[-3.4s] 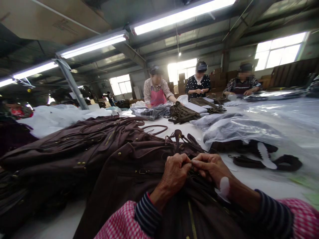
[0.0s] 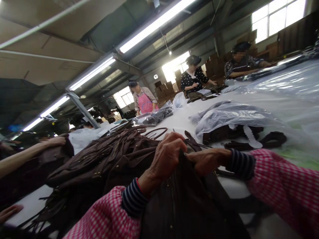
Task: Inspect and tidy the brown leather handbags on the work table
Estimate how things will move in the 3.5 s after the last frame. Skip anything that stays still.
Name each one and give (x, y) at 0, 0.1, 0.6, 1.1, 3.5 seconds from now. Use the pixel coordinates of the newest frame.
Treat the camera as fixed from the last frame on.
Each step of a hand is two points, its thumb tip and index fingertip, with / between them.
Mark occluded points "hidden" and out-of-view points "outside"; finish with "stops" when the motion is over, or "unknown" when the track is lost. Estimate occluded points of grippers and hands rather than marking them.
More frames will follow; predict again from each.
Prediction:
brown leather handbag: (189, 199) (189, 191) (194, 190) (194, 182) (193, 206)
left hand: (180, 150)/(187, 153) (188, 154)/(186, 143) (196, 155)/(191, 152) unknown
right hand: (190, 176)/(186, 172) (196, 156)/(201, 159) (193, 143)/(190, 141) (190, 144)/(186, 143) (231, 192)/(229, 191)

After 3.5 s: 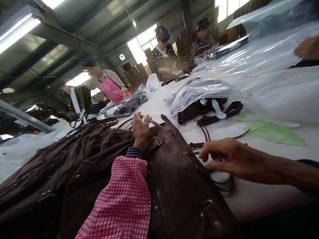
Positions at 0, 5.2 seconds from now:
left hand: (150, 117)/(143, 111) (91, 181)/(84, 174)
right hand: (204, 166)/(203, 165) (194, 173)/(199, 173)

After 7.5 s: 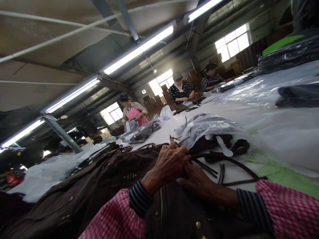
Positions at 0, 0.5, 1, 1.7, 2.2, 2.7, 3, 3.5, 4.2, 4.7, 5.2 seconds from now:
brown leather handbag: (164, 202) (163, 197) (172, 195) (179, 211) (177, 217) (172, 232) (170, 233) (170, 224) (165, 232) (164, 227) (166, 231)
left hand: (186, 160)/(187, 159) (158, 142)/(157, 146) (169, 137)/(167, 140) (168, 139)/(167, 139) (168, 141)/(166, 141) (188, 192)/(202, 195) (178, 182)/(183, 187) (173, 182)/(177, 188) (169, 192)/(167, 193) (160, 191)/(156, 197) (159, 194)/(158, 201)
right hand: (178, 182)/(176, 163) (180, 182)/(179, 157) (176, 151)/(176, 153) (182, 151)/(181, 156) outside (200, 176)/(197, 176) (192, 190)/(188, 191) (191, 199)/(180, 196) (184, 182)/(183, 185) (171, 170)/(171, 171) (170, 173)/(169, 174)

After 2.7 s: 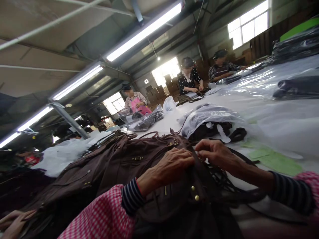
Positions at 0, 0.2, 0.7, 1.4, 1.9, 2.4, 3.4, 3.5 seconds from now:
brown leather handbag: (172, 193) (171, 193) (171, 187) (166, 194) (165, 192) (166, 194) (164, 190) (163, 190)
left hand: (186, 166)/(198, 169) (179, 159)/(182, 163) (175, 158)/(177, 163) (171, 167)/(168, 168) (163, 165)/(160, 171) (162, 168)/(161, 173) (160, 166)/(160, 173) (162, 167)/(162, 171)
right hand: (198, 155)/(195, 155) (189, 166)/(187, 167) (189, 172)/(179, 169) (183, 160)/(183, 163) (172, 152)/(172, 153) (172, 154)/(171, 155) (175, 166)/(175, 169) (176, 169)/(176, 172)

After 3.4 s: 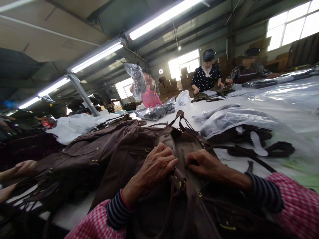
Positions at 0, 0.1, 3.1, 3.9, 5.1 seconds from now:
brown leather handbag: (177, 189) (176, 189) (178, 167) hidden (175, 188)
left hand: (178, 162)/(174, 168) (179, 163)/(176, 167) (169, 158)/(179, 158) unknown
right hand: (191, 165)/(190, 168) (192, 169)/(191, 172) (314, 168)/(314, 174) (311, 156)/(315, 165) (179, 154)/(182, 158)

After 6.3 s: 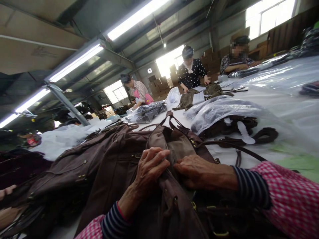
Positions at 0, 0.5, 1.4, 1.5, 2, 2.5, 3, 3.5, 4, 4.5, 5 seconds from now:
brown leather handbag: (167, 193) (163, 188) (169, 176) (168, 177) (171, 182) (171, 182) (174, 191) (174, 184) (170, 177) (170, 175) (172, 175)
brown strap bundle with white wrap: (247, 138) (247, 138) (247, 138) (247, 138) (247, 138) (241, 138) (246, 129) (223, 151) stops
left hand: (167, 165)/(168, 167) (153, 170)/(165, 169) (170, 150)/(172, 152) (171, 149)/(172, 151) (172, 148)/(172, 149) (172, 147)/(172, 150) (171, 148)/(171, 150) (171, 147)/(170, 148) stops
right hand: (187, 181)/(181, 178) (176, 151)/(176, 152) (175, 151)/(172, 150) (176, 150)/(171, 149) (258, 128)/(257, 126) (246, 142)/(239, 142) (241, 136)/(233, 131) (237, 153)/(228, 150) outside (303, 156)/outside (303, 155)/outside

